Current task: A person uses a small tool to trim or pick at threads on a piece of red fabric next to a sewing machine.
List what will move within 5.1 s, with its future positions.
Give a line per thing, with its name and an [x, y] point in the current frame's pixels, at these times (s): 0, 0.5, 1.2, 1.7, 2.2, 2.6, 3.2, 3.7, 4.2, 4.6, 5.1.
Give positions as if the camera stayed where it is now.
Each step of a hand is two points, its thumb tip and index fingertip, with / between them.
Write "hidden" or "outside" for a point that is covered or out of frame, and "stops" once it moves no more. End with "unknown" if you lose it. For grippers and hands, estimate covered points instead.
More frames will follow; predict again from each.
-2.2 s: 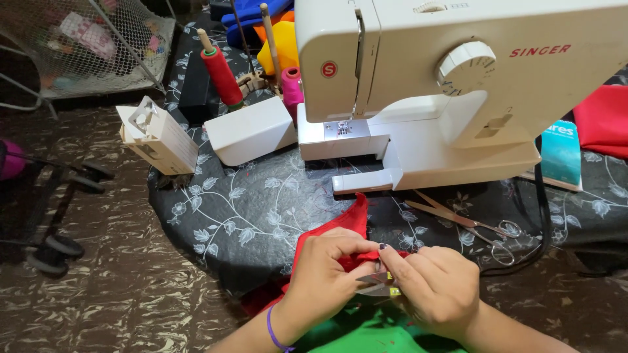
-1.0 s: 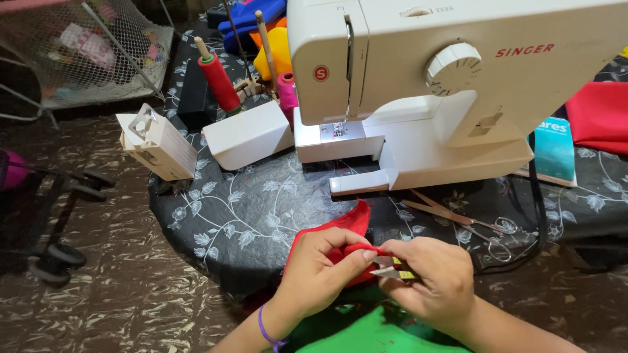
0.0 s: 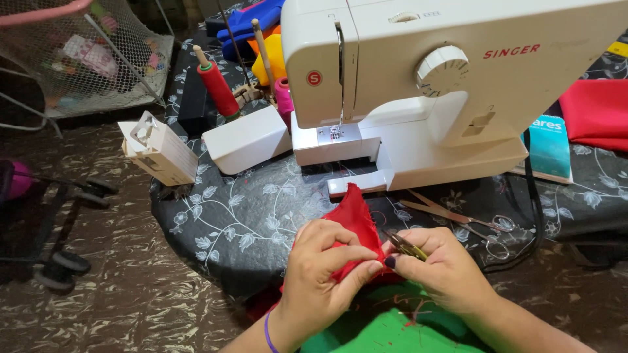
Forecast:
red fabric piece: [355, 227] [359, 231] [340, 251] [359, 228] [364, 234] [337, 254] [335, 254] [350, 253] [339, 278] [353, 252] [328, 208]
yellow-handled thread snips: [408, 248] [409, 249] [416, 252] [413, 244] [413, 242] [407, 241] [404, 261] [409, 278] [417, 295] [388, 294] [374, 295]
left hand: [380, 263]/[375, 257] [370, 253]/[367, 257] [283, 197]/[286, 204] [383, 269]/[373, 257] [364, 250]/[358, 251] [310, 223]/[308, 228] [301, 213]/[299, 217] [347, 253]/[367, 221] [366, 251]/[364, 253] [349, 223]/[358, 212] [371, 257]/[353, 216]
right hand: [390, 259]/[379, 261] [391, 260]/[380, 263] [404, 267]/[388, 270] [393, 257]/[386, 261] [392, 255]/[388, 258] [382, 254]/[377, 243] [382, 271]/[379, 269] [389, 285]/[389, 290] [405, 291]/[398, 287] [393, 288]/[396, 277] [374, 276]/[375, 266]

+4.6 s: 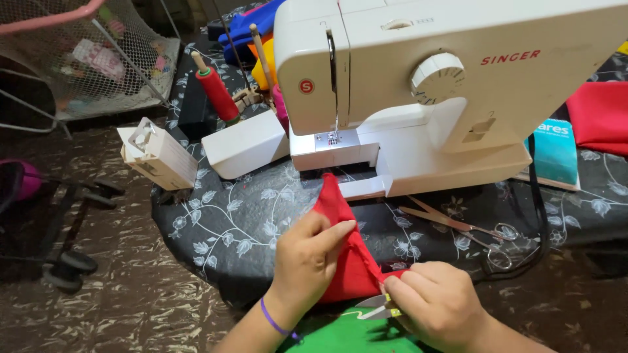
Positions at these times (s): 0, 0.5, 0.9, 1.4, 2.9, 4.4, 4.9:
red fabric piece: [348, 263] [325, 217] [322, 214] [314, 216] stops
yellow-handled thread snips: [383, 307] [369, 308] [392, 278] [385, 281] [384, 277] [390, 279] [391, 280]
left hand: [345, 233]/[353, 223] [367, 268]/[351, 224] [361, 261]/[345, 219] [358, 255]/[347, 220] [360, 254]/[350, 220] [372, 261]/[359, 223] [372, 261]/[360, 223]
right hand: [388, 302]/[392, 289] [370, 288]/[371, 277] [390, 269]/[388, 296] [385, 267]/[384, 298] [381, 265]/[385, 297] [390, 265]/[390, 296] [392, 264]/[391, 295]

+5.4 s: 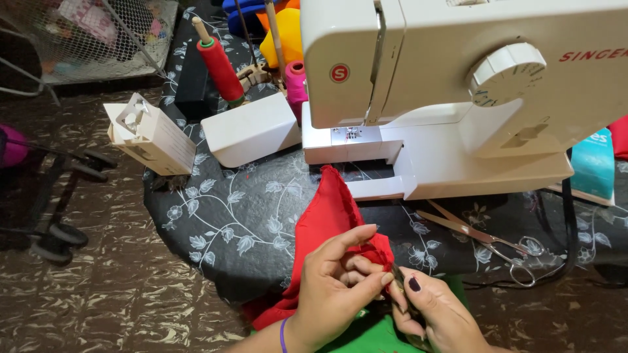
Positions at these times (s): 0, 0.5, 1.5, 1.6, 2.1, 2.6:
red fabric piece: [324, 221] [323, 233] [331, 242] [322, 229] [308, 229] [304, 238]
yellow-handled thread snips: [405, 291] [406, 292] [435, 293] [426, 294] [401, 295] [403, 292]
left hand: [390, 277]/[375, 230] [393, 270]/[393, 269] [387, 279]/[396, 276] [382, 268]/[384, 247] [379, 273]/[374, 234] [380, 270]/[376, 237]
right hand: [409, 278]/[404, 309] [410, 277]/[405, 307] [434, 265]/[427, 304] [427, 263]/[417, 302] [397, 266]/[398, 307] [398, 263]/[396, 303]

